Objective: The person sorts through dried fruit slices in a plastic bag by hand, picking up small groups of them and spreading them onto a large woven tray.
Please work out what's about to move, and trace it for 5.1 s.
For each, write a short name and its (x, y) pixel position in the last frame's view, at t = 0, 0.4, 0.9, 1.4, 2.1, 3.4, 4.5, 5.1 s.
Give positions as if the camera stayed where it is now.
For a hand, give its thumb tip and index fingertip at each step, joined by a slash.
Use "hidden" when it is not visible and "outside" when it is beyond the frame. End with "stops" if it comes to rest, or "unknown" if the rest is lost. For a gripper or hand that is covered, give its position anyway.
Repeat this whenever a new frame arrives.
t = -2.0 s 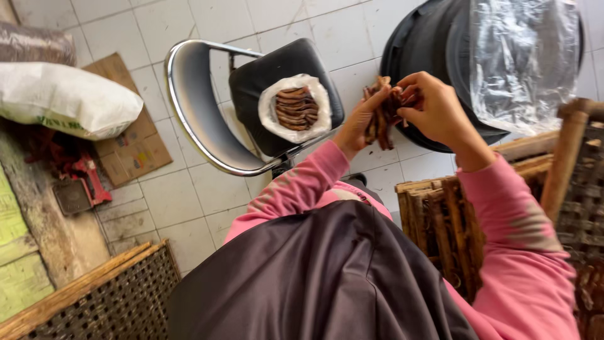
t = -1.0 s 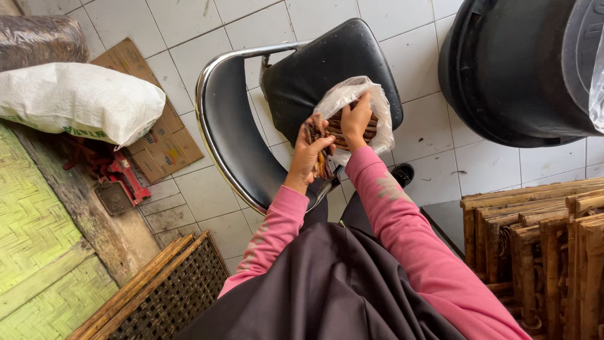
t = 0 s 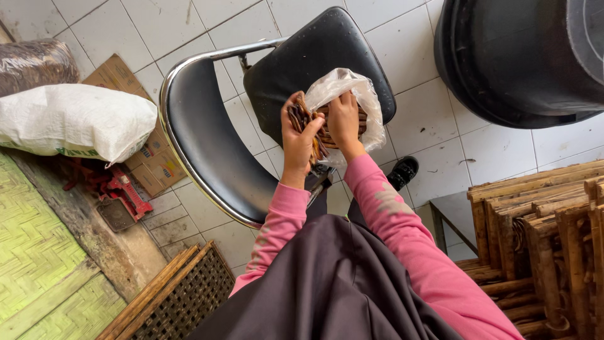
clear plastic bag of dried fruit slices: (345, 113) (345, 113) (345, 113) (345, 113) (345, 113) (345, 113) (331, 111) (329, 106)
handful of brown dried fruit slices: (305, 125) (318, 134) (288, 130) (297, 129) (277, 115) (282, 108) (288, 97) (273, 100)
left hand: (319, 119)/(303, 95) (323, 125)/(314, 110) (291, 118)/(281, 105) (300, 120)/(291, 106) (281, 110)/(270, 84) (308, 120)/(286, 86) (293, 102)/(284, 76) (287, 95)/(273, 78)
right hand: (332, 105)/(331, 93) (332, 140)/(333, 126) (329, 106)/(330, 98) (323, 110)/(322, 106) (336, 116)/(336, 109) (324, 114)/(321, 107) (314, 89)/(317, 85) (314, 88)/(316, 82)

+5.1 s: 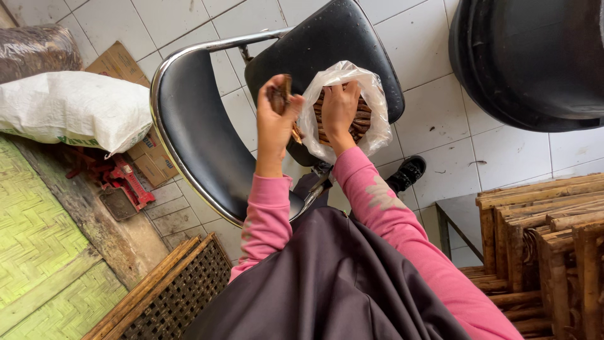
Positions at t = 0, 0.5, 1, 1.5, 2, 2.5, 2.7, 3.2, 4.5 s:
handful of brown dried fruit slices: (283, 102) (298, 113) (302, 126) (285, 92) (315, 72) stops
single long dried fruit slice: hidden (301, 96) (321, 107) (364, 79) hidden hidden hidden (334, 117) (332, 102)
left hand: (298, 98)/(284, 80) (302, 116)/(293, 79) (304, 136)/(306, 86) (316, 97)/(291, 65) (313, 70)/(317, 48) (323, 74)/(322, 49) (324, 75)/(324, 50) (327, 83)/(323, 52) (322, 80)/(318, 52)
right hand: (326, 88)/(328, 82) (315, 133)/(321, 111) (337, 130)/(332, 107) (363, 103)/(369, 94) (314, 105)/(315, 94) (321, 99)/(324, 88) (321, 104)/(323, 88) (338, 129)/(333, 105) (335, 113)/(335, 102)

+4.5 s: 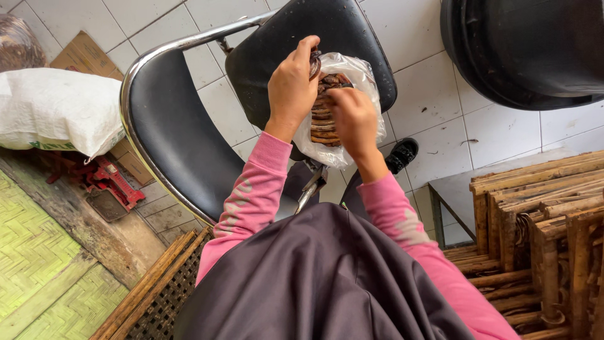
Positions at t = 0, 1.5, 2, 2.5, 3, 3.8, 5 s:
clear plastic bag of dried fruit slices: (338, 110) (338, 118) (334, 110) (354, 109) (350, 106) (350, 106) (353, 100)
handful of brown dried fruit slices: (313, 64) (316, 76) (318, 79) (329, 81) (333, 119) hidden hidden
left hand: (319, 69)/(315, 38) (319, 75)/(320, 52) (315, 74)/(320, 53) (334, 79)/(334, 52) (336, 110)/(331, 83) (374, 78)/(371, 40) (393, 51)/(397, 49)
right hand: (334, 104)/(334, 93) (320, 104)/(329, 82) (305, 93)/(310, 76) (369, 96)/(367, 83) (365, 107)/(355, 102) (356, 120)/(358, 100) (330, 88)/(356, 72)

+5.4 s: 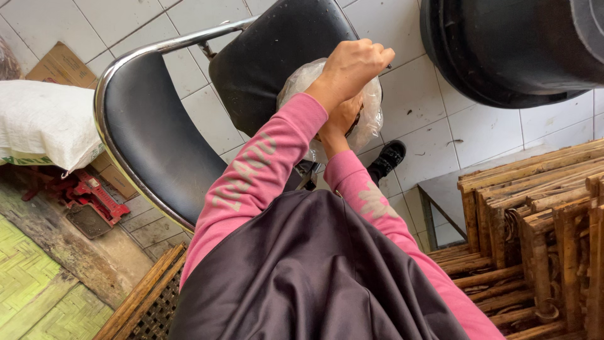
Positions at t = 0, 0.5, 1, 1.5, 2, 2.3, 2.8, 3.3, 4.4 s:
clear plastic bag of dried fruit slices: (333, 106) (332, 104) (324, 107) (324, 107) (325, 89) (324, 90) (323, 87) (319, 89) (327, 94)
handful of brown dried fruit slices: hidden hidden (357, 53) (309, 101) (303, 100) hidden hidden hidden hidden
left hand: (372, 62)/(376, 61) (372, 56)/(375, 56) (364, 83)/(359, 35) (316, 106)/(303, 92) (312, 100)/(302, 90) (332, 92)/(331, 78) (337, 80)/(340, 65) (338, 78)/(343, 61) (339, 78)/(338, 66)
right hand: (312, 88)/(343, 71) (306, 94)/(328, 78) (339, 110)/(339, 97) (327, 94)/(325, 87) (349, 77)/(349, 64) (348, 70)/(345, 66) (346, 76)/(345, 60) (352, 77)/(350, 61) (350, 73)/(351, 60)

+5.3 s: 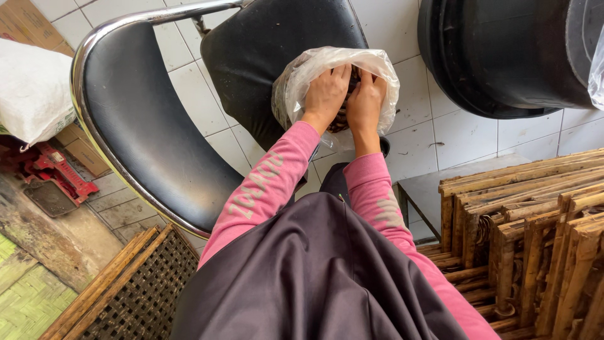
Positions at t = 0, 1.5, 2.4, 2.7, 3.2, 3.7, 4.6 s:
clear plastic bag of dried fruit slices: (337, 94) (330, 93) (326, 87) (314, 88) (278, 151) (516, 143) (516, 143)
left hand: (339, 78)/(344, 60) (332, 76)/(334, 69) (342, 86)/(357, 60) (339, 104)/(351, 66) (320, 120)/(319, 106) outside outside
right hand: (360, 84)/(362, 61) (354, 79)/(358, 67) (360, 67)/(356, 59) (342, 97)/(357, 72) outside outside outside

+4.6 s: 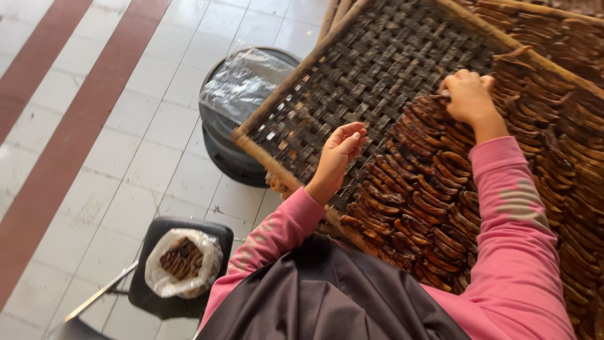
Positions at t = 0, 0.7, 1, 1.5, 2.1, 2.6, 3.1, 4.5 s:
handful of brown dried fruit slices: (447, 96) (317, 139) (262, 183) (228, 239) (221, 262) (228, 266) (237, 263) (242, 268)
left hand: (356, 134)/(361, 126) (287, 132)/(300, 119) (249, 183)/(246, 172) (211, 237)/(213, 227) (204, 256)/(203, 256) (222, 256)/(217, 255) (231, 259)/(223, 259) (239, 263)/(234, 260)
right hand: (450, 103)/(445, 92) (298, 138)/(293, 122) (257, 183)/(242, 168) (216, 242)/(209, 231) (223, 219)/(223, 216) (228, 252)/(222, 249) (239, 252)/(238, 247) (237, 253)/(236, 249)

